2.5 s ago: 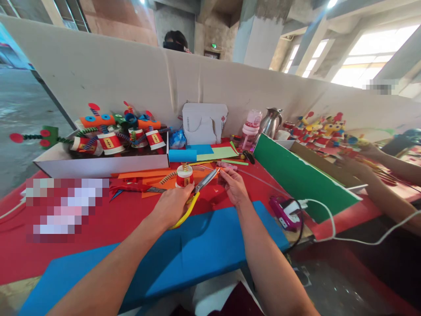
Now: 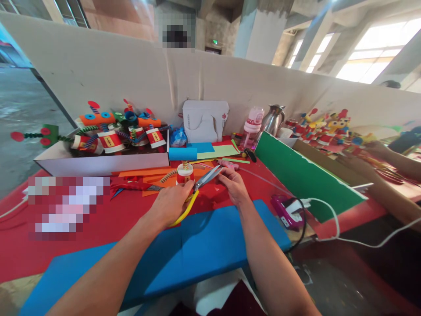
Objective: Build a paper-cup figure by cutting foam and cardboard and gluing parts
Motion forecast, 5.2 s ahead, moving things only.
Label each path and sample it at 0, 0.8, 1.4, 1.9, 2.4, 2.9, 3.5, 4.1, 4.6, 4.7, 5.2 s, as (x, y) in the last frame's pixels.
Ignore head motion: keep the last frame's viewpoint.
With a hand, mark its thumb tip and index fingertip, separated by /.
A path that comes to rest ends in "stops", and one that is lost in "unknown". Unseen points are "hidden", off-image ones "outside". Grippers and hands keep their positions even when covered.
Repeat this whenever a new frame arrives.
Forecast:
large scissors with red and yellow handles: (197, 186) (197, 186) (197, 187) (196, 187) (196, 188) (196, 187) (188, 174) (178, 171) (196, 179) (199, 181) (200, 184)
small orange paper circle: hidden hidden hidden hidden hidden hidden (198, 182) (196, 182) (210, 173) (219, 170) (220, 171)
left hand: (189, 195)/(193, 187) (190, 195)/(193, 189) (186, 196)/(192, 188) (186, 196)/(192, 188) (187, 195)/(191, 190) (186, 196)/(191, 194) (196, 186)/(193, 175) (195, 179)/(185, 169) (191, 189)/(195, 176) (191, 192)/(196, 182) (189, 196)/(194, 186)
right hand: (215, 173)/(215, 174) (215, 173)/(214, 173) (216, 174)/(215, 173) (216, 173)/(215, 173) (217, 172)/(217, 173) (218, 172)/(218, 172) (197, 188)/(198, 177) (203, 179)/(199, 180) (211, 173)/(215, 174) (218, 169)/(221, 172) (219, 170)/(222, 173)

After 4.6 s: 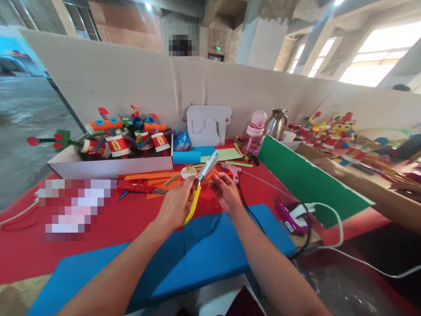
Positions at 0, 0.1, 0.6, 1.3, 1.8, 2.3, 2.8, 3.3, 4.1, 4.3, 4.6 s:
small orange paper circle: (212, 176) (222, 174) (223, 174) (222, 175) (222, 175) (221, 175) (222, 175) hidden hidden hidden hidden
left hand: (194, 193)/(198, 180) (194, 196)/(199, 185) (192, 199)/(197, 190) (192, 202)/(198, 191) (190, 202)/(197, 191) (190, 203)/(198, 192) (191, 201)/(197, 192) (192, 201)/(197, 194) stops
right hand: (214, 176)/(218, 178) (220, 173)/(224, 176) (222, 174)/(224, 176) (220, 174)/(223, 176) (220, 174)/(223, 176) (220, 174)/(223, 176) (220, 172)/(223, 174) stops

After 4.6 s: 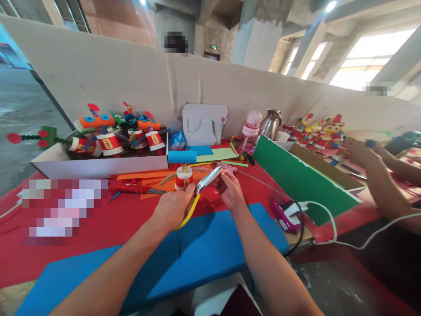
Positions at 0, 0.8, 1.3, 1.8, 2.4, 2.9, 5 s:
large scissors with red and yellow handles: (198, 189) (197, 190) (196, 190) (195, 190) (195, 190) (194, 190) (130, 177)
left hand: (190, 198)/(192, 192) (189, 198)/(191, 191) (189, 198)/(191, 191) (188, 198)/(190, 191) (186, 199)/(191, 190) (187, 198)/(190, 192) (146, 169)/(142, 158)
right hand: (220, 172)/(221, 173) (221, 171)/(222, 172) (221, 171)/(222, 173) (219, 174)/(220, 174) (218, 174)/(219, 175) (218, 174)/(219, 175) (199, 181)/(203, 181)

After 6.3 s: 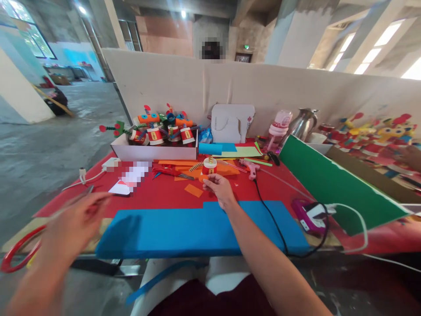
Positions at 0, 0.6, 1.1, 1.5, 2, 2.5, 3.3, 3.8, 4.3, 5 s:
small orange paper circle: (203, 179) (209, 179) (208, 182) (204, 190) stops
small orange paper circle: hidden (200, 177) (190, 180) (196, 198) stops
left hand: (107, 201)/(111, 197) (200, 177)/(197, 179) (186, 183)/(185, 186) (195, 176)/(195, 180) (188, 188)/(201, 188) (186, 180)/(195, 181) (171, 155)/(173, 157) (166, 156)/(168, 158) unknown
right hand: (202, 179)/(207, 178) (209, 176)/(210, 176) (208, 180)/(209, 182) (225, 172)/(223, 177) (259, 168)/(256, 170) (241, 162)/(240, 164) (201, 178)/(207, 187) stops

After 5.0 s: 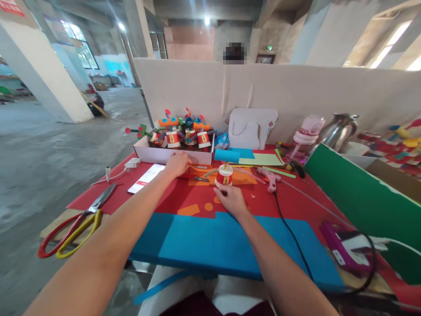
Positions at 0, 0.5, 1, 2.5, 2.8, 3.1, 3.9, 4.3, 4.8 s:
right hand: (214, 189)/(220, 200) (214, 189)/(221, 200) (214, 189)/(221, 200) (224, 188)/(228, 191) (221, 190)/(225, 194) stops

